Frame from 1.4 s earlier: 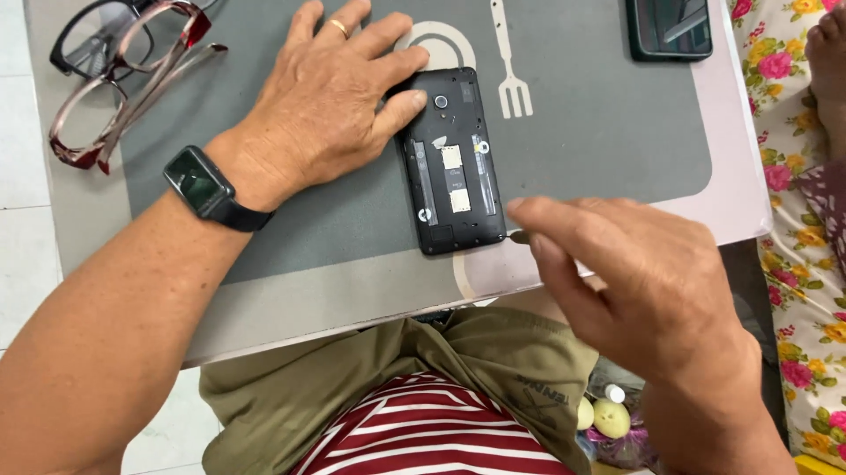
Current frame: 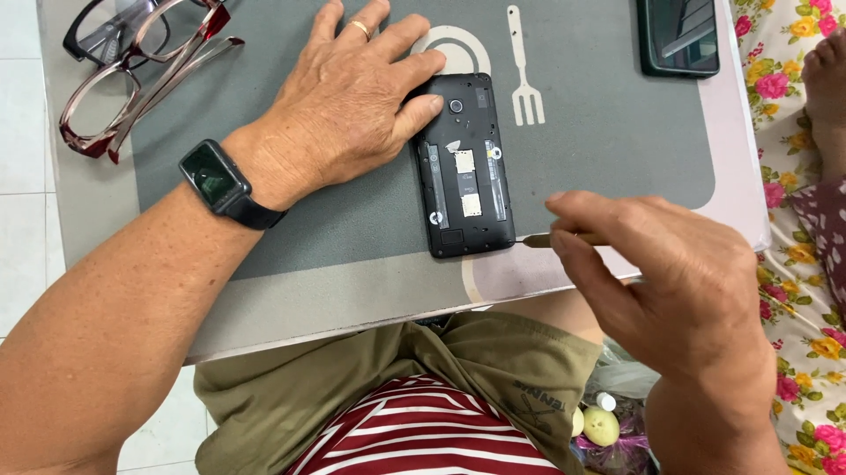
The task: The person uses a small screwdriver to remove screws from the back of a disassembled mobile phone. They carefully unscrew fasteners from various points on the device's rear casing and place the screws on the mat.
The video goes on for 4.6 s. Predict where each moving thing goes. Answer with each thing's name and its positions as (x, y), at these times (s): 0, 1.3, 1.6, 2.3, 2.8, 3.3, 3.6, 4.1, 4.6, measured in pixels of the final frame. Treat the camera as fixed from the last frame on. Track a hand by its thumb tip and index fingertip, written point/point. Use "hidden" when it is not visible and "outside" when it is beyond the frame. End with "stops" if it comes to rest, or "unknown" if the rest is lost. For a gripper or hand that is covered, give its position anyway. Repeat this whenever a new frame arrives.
small brass screwdriver: (555, 240) (543, 240) (573, 237) (575, 235) (566, 238) stops
right hand: (567, 225)/(555, 207) (560, 229)/(542, 214) (566, 218)/(556, 192) (555, 210)/(557, 190) (567, 219)/(552, 194) (547, 239)/(552, 201) (561, 232)/(556, 204) (548, 230)/(552, 206) (574, 240)/(550, 207)

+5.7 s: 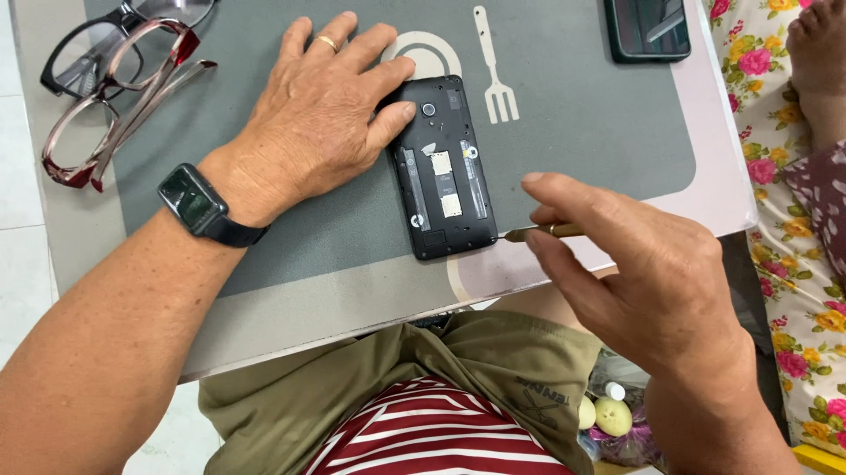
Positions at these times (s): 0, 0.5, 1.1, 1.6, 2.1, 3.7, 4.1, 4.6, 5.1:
small brass screwdriver: (553, 231) (586, 221) (562, 27) (565, 35) (572, 35) hidden (467, 17) (415, 46) (443, 29)
tiny black screw: (498, 237) (500, 223) (488, 44) (493, 50) hidden hidden hidden hidden hidden
left hand: (407, 104)/(401, 76) (407, 104)/(401, 73) (399, 98)/(401, 67) (481, 69)/(460, 77) (476, 51)/(470, 79) (352, 72)/(359, 68) (352, 85)/(360, 68) (353, 91)/(356, 85) (354, 98)/(356, 83)
right hand: (536, 232)/(533, 187) (563, 220)/(577, 179) (574, 18)/outside (572, 24)/outside (578, 23)/outside unknown

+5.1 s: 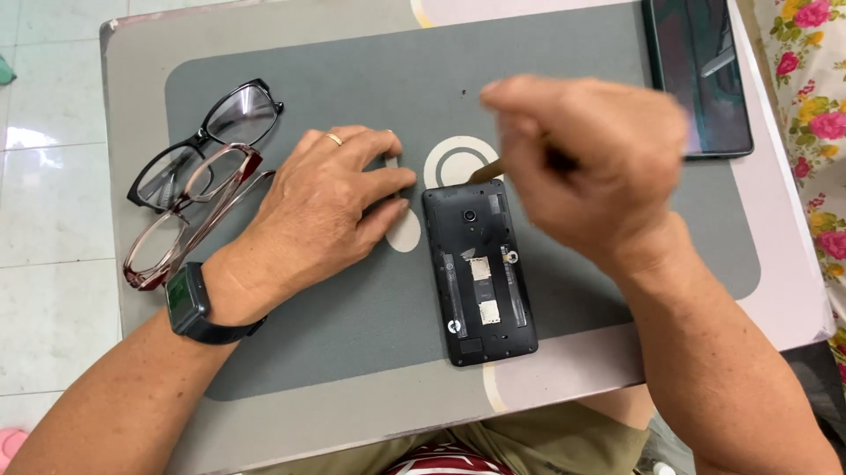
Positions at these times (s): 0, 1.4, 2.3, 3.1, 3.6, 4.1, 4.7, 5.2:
small brass screwdriver: (492, 170) (668, 79) (455, 237) hidden hidden hidden (441, 272) (451, 257)
left hand: (400, 202)/(403, 189) (403, 201)/(407, 186) (402, 210)/(414, 194) (413, 202)/(416, 189) (400, 176)/(405, 165) (396, 172)/(413, 145) (404, 183)/(409, 167) (424, 202)/(400, 164)
right hand: (522, 102)/(489, 100) (813, 24)/(745, 84) (487, 179)/(441, 192) (461, 224)/(398, 225) (452, 218)/(403, 172) (455, 260)/(386, 195) (460, 231)/(399, 206) (475, 228)/(422, 190)

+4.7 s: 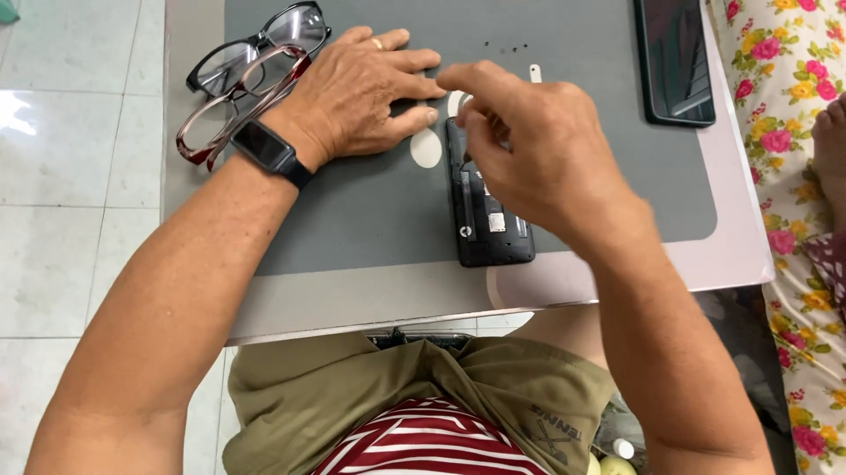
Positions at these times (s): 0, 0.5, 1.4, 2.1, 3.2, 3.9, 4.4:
left hand: (431, 109)/(434, 100) (444, 133)/(427, 96) (458, 117)/(448, 96) (442, 80)/(486, 78) (417, 103)/(424, 116) (420, 101)/(423, 115) (417, 103)/(436, 107)
right hand: (490, 117)/(445, 86) (500, 123)/(462, 83) (492, 118)/(450, 95) (499, 134)/(458, 122) (491, 121)/(444, 92) (490, 122)/(462, 99) (490, 136)/(432, 105)

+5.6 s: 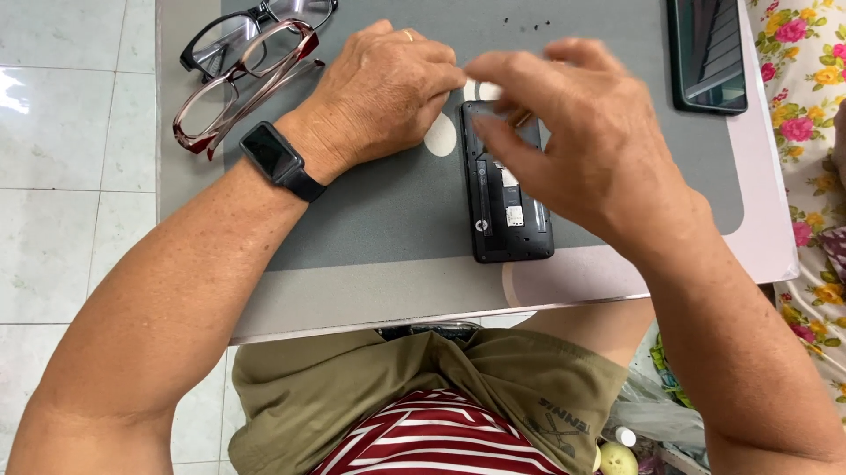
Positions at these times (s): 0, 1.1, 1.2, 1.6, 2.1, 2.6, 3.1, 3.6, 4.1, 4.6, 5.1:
small brass screwdriver: (513, 121) (509, 131) (510, 130) (505, 130) (505, 124) (506, 125) (510, 121) (514, 125) (516, 125) (523, 126) (578, 93)
tiny black screw: hidden hidden hidden hidden hidden hidden hidden (476, 159) (477, 158) (478, 158) (498, 107)
right hand: (497, 113)/(471, 79) (518, 123)/(471, 78) (521, 134)/(473, 73) (517, 128)/(462, 73) (503, 120)/(467, 73) (509, 119)/(458, 71) (501, 131)/(469, 62) (512, 126)/(485, 67) (512, 123)/(486, 70) (522, 119)/(490, 71) (571, 72)/(572, 12)

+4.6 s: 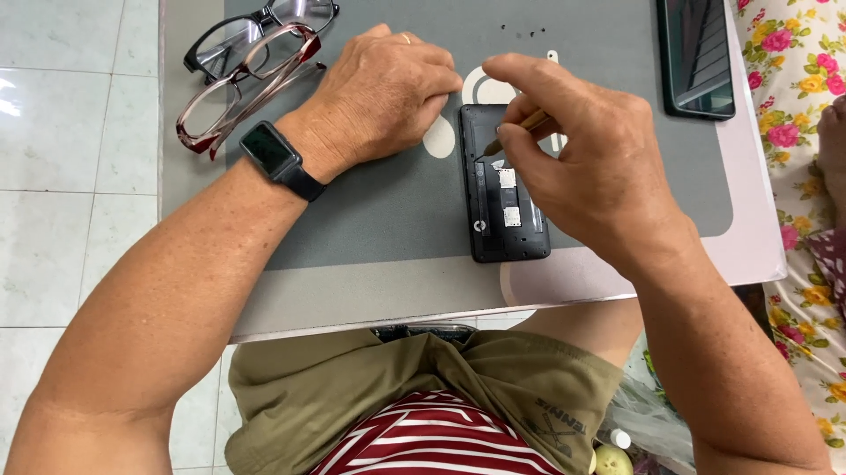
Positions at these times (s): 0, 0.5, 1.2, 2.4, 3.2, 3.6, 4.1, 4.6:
small brass screwdriver: (521, 128) (574, 96) (589, 36) (688, 66) (720, 179) (716, 180) stops
tiny black screw: (476, 160) (495, 111) (520, 49) hidden hidden hidden (505, 48) hidden
left hand: (436, 85)/(443, 100) (436, 84)/(442, 99) (492, 63)/(507, 38) (494, 45)/(488, 68) (487, 35)/(492, 45) (492, 39)/(492, 60) (493, 25)/(498, 39) (503, 41)/(502, 59)
right hand: (520, 122)/(489, 75) (567, 76)/(568, 19) (602, 15)/outside (703, 58)/(749, 27) (734, 183)/(760, 157) stops

